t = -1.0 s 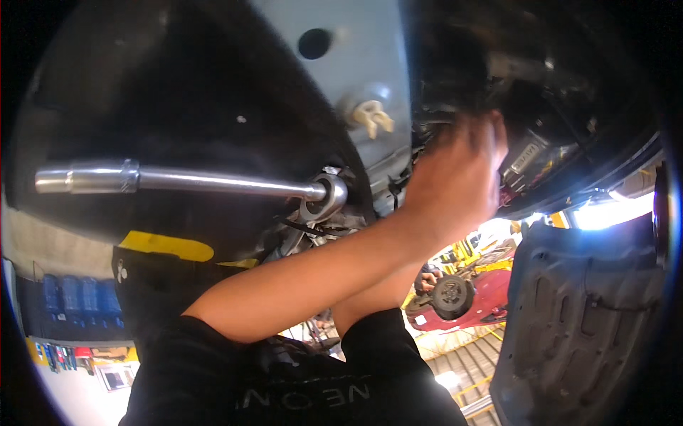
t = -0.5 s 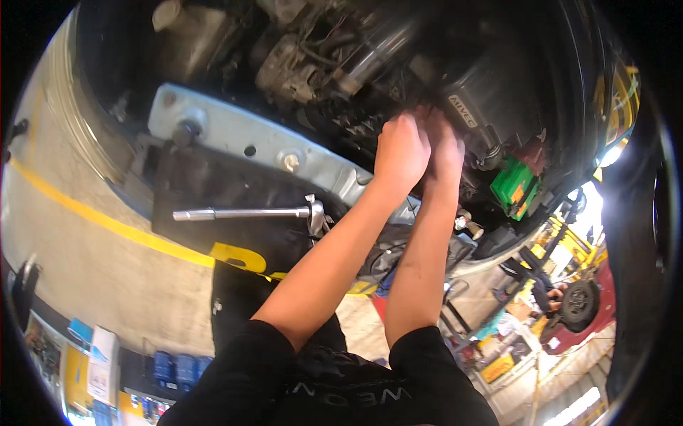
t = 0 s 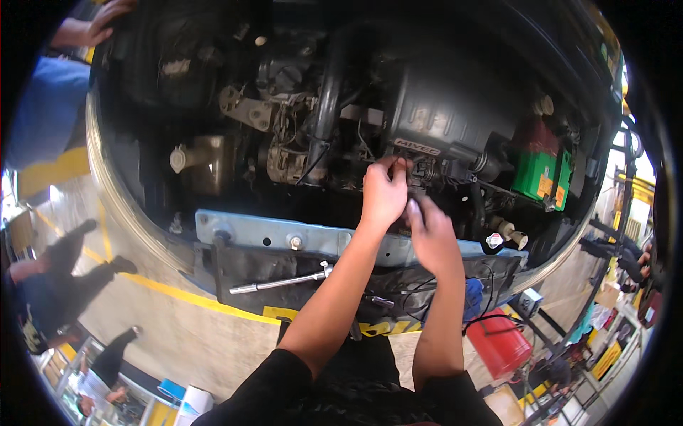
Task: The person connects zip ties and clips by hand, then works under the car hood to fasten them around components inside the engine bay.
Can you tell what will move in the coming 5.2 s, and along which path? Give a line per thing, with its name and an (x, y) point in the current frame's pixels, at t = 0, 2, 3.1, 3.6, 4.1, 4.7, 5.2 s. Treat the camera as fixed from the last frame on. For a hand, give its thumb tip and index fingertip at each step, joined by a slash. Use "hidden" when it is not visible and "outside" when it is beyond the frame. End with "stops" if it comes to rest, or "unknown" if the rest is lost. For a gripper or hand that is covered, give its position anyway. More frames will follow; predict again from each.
chain of linked black zip ties: hidden (379, 166) (379, 194) (413, 225) (425, 209) (437, 191) (477, 192)
left hand: (401, 160)/(405, 164) outside outside/(431, 3) outside/(437, 8) outside/(439, 3) outside outside
right hand: (413, 208)/(414, 204) (377, 177)/(364, 169) (377, 188)/(372, 189) (364, 262)/(380, 229) (457, 198)/(474, 204) (450, 213)/(438, 222) (497, 193)/(487, 190)

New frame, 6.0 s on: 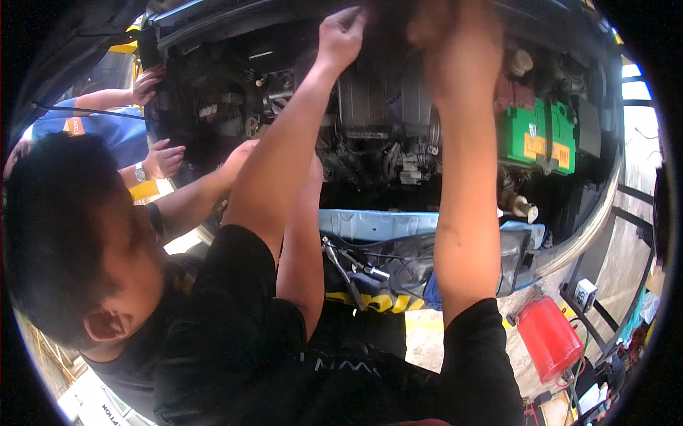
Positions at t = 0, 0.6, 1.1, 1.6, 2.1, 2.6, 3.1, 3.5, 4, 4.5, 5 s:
chain of linked black zip ties: (384, 136) (356, 79) (376, 100) (357, 99) (354, 124) (387, 109) (387, 101) (371, 98) (347, 92) (334, 121) (326, 117)
left hand: (367, 13)/(363, 9) (373, 27)/(376, 18) (373, 26)/(372, 19) (372, 30)/(371, 19) (373, 37)/(376, 25) (373, 34)/(374, 21) (368, 28)/(370, 14) (373, 20)/(369, 16) (349, 7)/(341, 11) (354, 5)/(348, 8) outside/(352, 5)
right hand: outside (379, 23)/(365, 22) (385, 20)/(368, 27) (383, 19)/(367, 29) (376, 20)/(364, 33) (378, 23)/(373, 29) (376, 30)/(380, 36) (372, 27)/(375, 27) (355, 39)/(368, 39) (351, 42)/(361, 43) (357, 31)/(363, 34)

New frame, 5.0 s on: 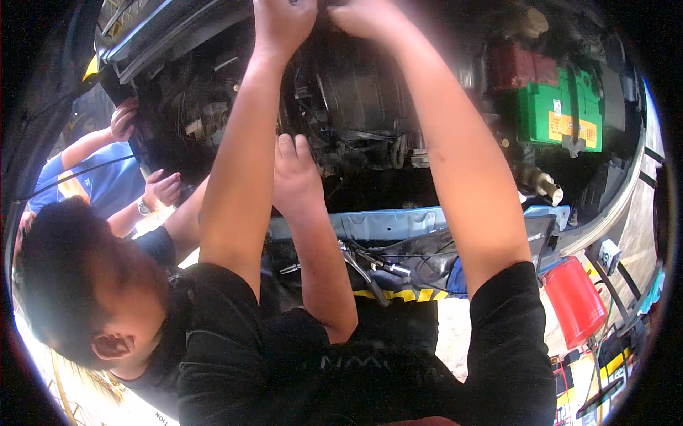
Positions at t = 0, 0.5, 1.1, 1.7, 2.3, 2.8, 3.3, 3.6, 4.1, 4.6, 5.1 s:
chain of linked black zip ties: (315, 119) (324, 118) (343, 48) (383, 73) (398, 68) (438, 100) (440, 105) (368, 78) (319, 100) (321, 81) (311, 90)
left hand: outside outside (346, 71)/(350, 67) (363, 91)/(402, 128) (414, 114)/(420, 132) (337, 4)/outside (349, 1)/outside outside outside/(290, 1) outside outside
right hand: (330, 8)/(339, 9) outside outside outside (345, 18)/(377, 18) (368, 2)/(361, 2) (375, 0)/(375, 0) (365, 4)/(375, 6) (375, 154)/(379, 150) (381, 133)/(379, 131) (367, 138)/(363, 136)

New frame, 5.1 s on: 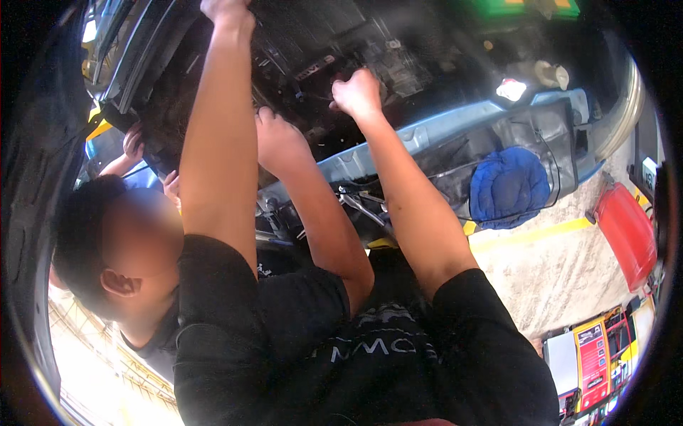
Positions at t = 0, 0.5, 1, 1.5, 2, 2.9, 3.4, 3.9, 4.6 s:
chain of linked black zip ties: (272, 59) (224, 52) (181, 50) (145, 52) outside (307, 4) outside outside (310, 7)
right hand: (339, 83)/(339, 83) (328, 72)/(336, 63) (304, 81)/(307, 79) (335, 51)/(311, 43) (307, 47)/(290, 35) (341, 50)/(308, 36) (344, 48)/(312, 38) (349, 50)/(317, 42) (350, 53)/(318, 44)

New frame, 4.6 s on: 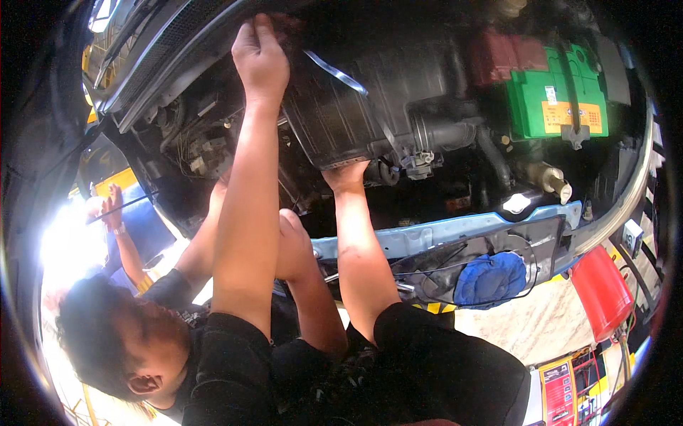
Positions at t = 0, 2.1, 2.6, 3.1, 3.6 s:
chain of linked black zip ties: (350, 82) (352, 71) (323, 107) (318, 109) (291, 122)
left hand: (259, 16)/(282, 20) (255, 17)/(275, 24) (249, 24)/(268, 40) (237, 30)/(259, 45) (245, 14)/(265, 12)
right hand: (373, 129)/(341, 110) (378, 123)/(349, 102) (363, 129)/(342, 111) (365, 132)/(345, 110) (355, 132)/(336, 110)

